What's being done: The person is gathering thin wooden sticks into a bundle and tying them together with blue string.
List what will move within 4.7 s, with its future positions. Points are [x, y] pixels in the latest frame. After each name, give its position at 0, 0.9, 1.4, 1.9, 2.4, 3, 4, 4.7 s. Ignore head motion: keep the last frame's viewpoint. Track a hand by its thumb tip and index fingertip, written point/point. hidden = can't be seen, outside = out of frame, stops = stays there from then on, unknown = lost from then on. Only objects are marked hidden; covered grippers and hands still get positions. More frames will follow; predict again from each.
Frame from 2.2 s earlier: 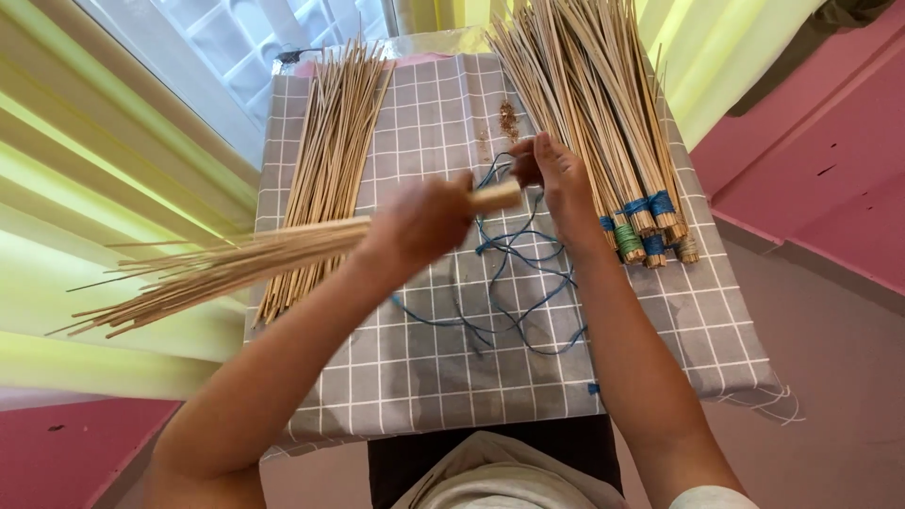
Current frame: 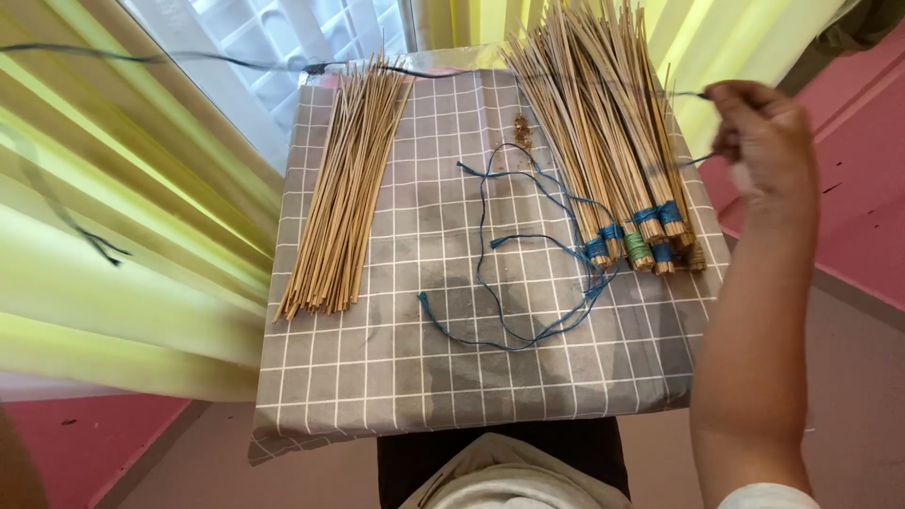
bundle of thin wooden sticks: hidden [258, 273] [303, 271] [342, 257] [354, 261] [354, 266] [327, 276] [308, 267]
blue string: [410, 75] [520, 203] [525, 219] [511, 205] [540, 189] [542, 191] [478, 215] [482, 214]
left hand: [51, 111]/[85, 62] [462, 181]/[452, 183] [477, 202]/[470, 205] [504, 216]/[486, 189] [504, 218]/[501, 178] [505, 215]/[499, 197] [479, 194]/[451, 208] [496, 256]/[465, 249]
right hand: [719, 96]/[715, 95] [461, 249]/[434, 250] [459, 293]/[445, 286] [506, 169]/[505, 157] [496, 194]/[499, 190] [488, 205]/[490, 203] [484, 227]/[479, 227] [498, 214]/[488, 216]

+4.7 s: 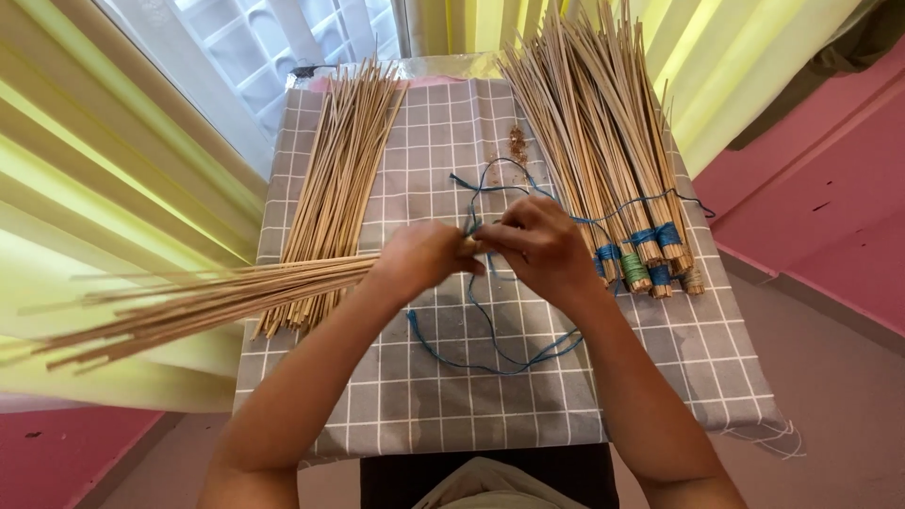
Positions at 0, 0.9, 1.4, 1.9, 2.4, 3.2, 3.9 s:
bundle of thin wooden sticks: [290, 283] [310, 274] [290, 281] [300, 295] [315, 293] [279, 282] [307, 300]
blue string: [475, 230] [460, 220] [456, 220] [484, 241] [504, 267] [437, 205] [499, 258]
left hand: [489, 275]/[456, 266] [469, 232]/[441, 246] [472, 238]/[434, 239] [497, 274]/[469, 268] [519, 303]/[485, 294] [460, 230]/[428, 230] [511, 292]/[480, 287]
right hand: [492, 233]/[482, 235] [465, 234]/[468, 237] [478, 235]/[475, 232] [497, 230]/[493, 234] [500, 249]/[501, 240] [476, 233]/[465, 226] [500, 246]/[499, 234]

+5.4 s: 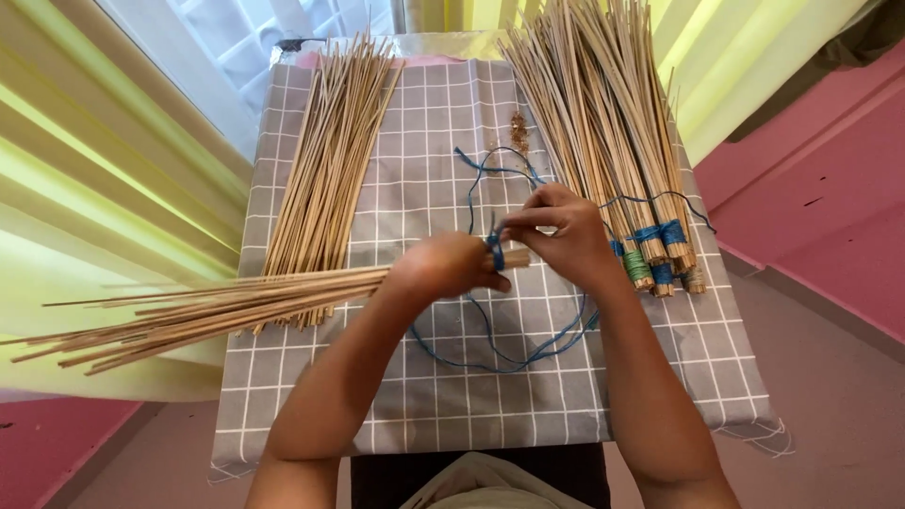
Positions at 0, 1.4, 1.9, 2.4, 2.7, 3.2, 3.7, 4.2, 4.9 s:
bundle of thin wooden sticks: [290, 294] [285, 301] [298, 297] [236, 295] [281, 302] [285, 305] [242, 288] [280, 304] [237, 294]
blue string: [496, 253] [485, 252] [493, 260] [429, 201] [485, 244] [497, 253] [427, 194] [493, 248] [428, 201]
left hand: [509, 285]/[478, 277] [493, 275]/[470, 270] [500, 287]/[469, 283] [449, 228]/[415, 231] [495, 267]/[465, 264] [503, 277]/[475, 274] [455, 217]/[417, 223] [498, 274]/[471, 270] [451, 226]/[414, 232]
right hand: [505, 228]/[505, 223] [499, 231]/[496, 230] [491, 235]/[490, 231] [461, 241]/[457, 234] [498, 221]/[492, 220] [496, 224]/[494, 218] [461, 236]/[457, 227] [501, 224]/[501, 217] [462, 238]/[460, 231]

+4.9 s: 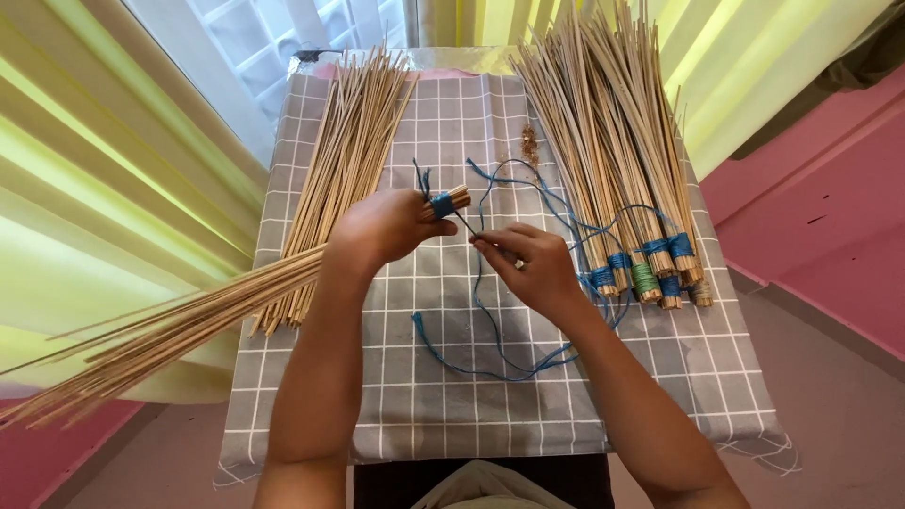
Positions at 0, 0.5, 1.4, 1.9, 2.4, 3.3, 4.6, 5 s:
bundle of thin wooden sticks: [254, 293] [294, 304] [278, 311] [295, 314] [308, 317] [283, 315] [289, 310] [310, 297]
blue string: [443, 206] [507, 254] [484, 235] [511, 268] [513, 259] [498, 245] stops
left hand: [465, 232]/[427, 236] [511, 282]/[481, 278] [494, 263]/[460, 265] [513, 295]/[481, 293] [517, 289]/[484, 290] [502, 274]/[469, 274] stops
right hand: [476, 243]/[473, 236] [518, 232]/[516, 227] [516, 229]/[504, 232] [511, 240]/[512, 232] [512, 231]/[513, 227] [517, 226]/[514, 224] [521, 217]/[517, 215] [511, 224]/[501, 225]

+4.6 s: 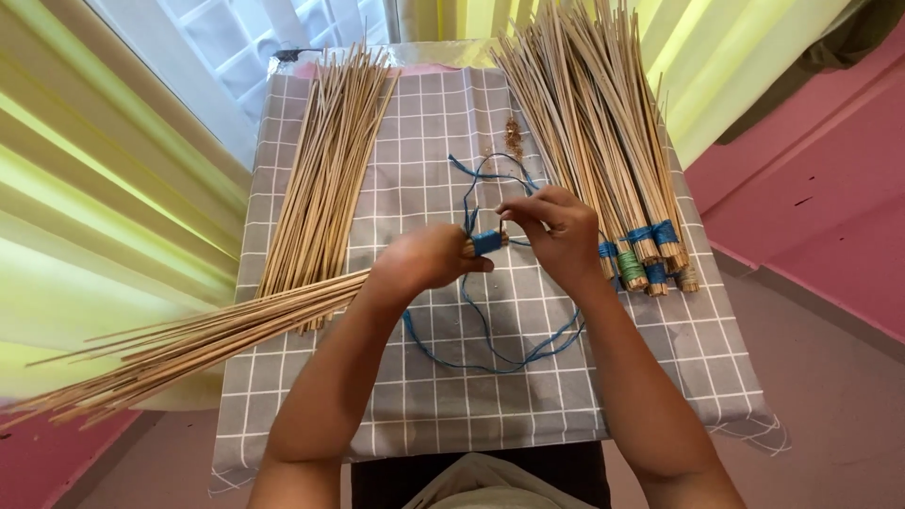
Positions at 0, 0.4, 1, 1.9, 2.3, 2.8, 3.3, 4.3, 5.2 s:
bundle of thin wooden sticks: [276, 312] [295, 298] [259, 304] [274, 306] [300, 303] [353, 281] [425, 379] [447, 381] [445, 373]
blue string: [486, 242] [487, 240] [442, 203] [487, 247] [505, 254] [494, 189] [501, 213] [481, 245] [478, 237]
left hand: [491, 270]/[460, 269] [490, 264]/[461, 271] [456, 223]/[421, 234] [489, 270]/[464, 269] [508, 274]/[479, 278] [508, 212]/[470, 241] [483, 214]/[491, 269] [464, 239]/[493, 273] [468, 234]/[469, 239]
right hand: [504, 210]/[500, 208] [494, 218]/[484, 219] [485, 230]/[472, 223] [490, 235]/[491, 229] [491, 222]/[489, 224] [511, 199]/[502, 204] [506, 221]/[509, 218] [490, 233]/[486, 238] [478, 230]/[474, 227]

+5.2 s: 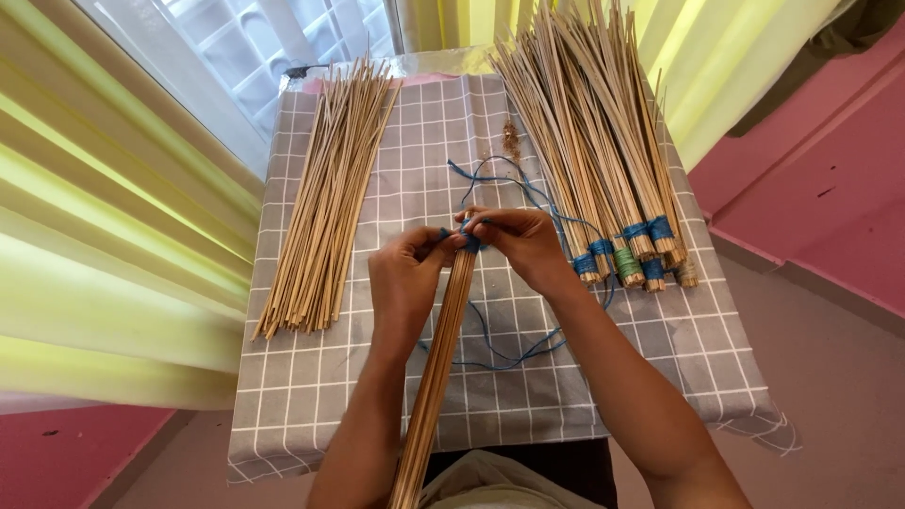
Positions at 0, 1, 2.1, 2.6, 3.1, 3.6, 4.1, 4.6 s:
bundle of thin wooden sticks: [438, 368] [359, 390] [311, 323] [266, 306] [268, 297] [257, 300] [256, 323] [264, 305]
blue string: [468, 238] [484, 218] [494, 239] [500, 277] [496, 269] [480, 273] [483, 261] [481, 246]
left hand: [456, 235]/[458, 240] [483, 242]/[479, 224] [480, 269]/[484, 264] [456, 287]/[485, 297] [452, 278]/[483, 288] [443, 284]/[469, 294] [450, 273]/[470, 281] [460, 260]/[480, 257]
right hand: [469, 231]/[466, 229] [491, 205]/[487, 196] [491, 214]/[486, 214] [500, 206]/[482, 225] [491, 242]/[471, 259] [472, 246]/[458, 251] [468, 228]/[462, 241] [478, 210]/[470, 223]

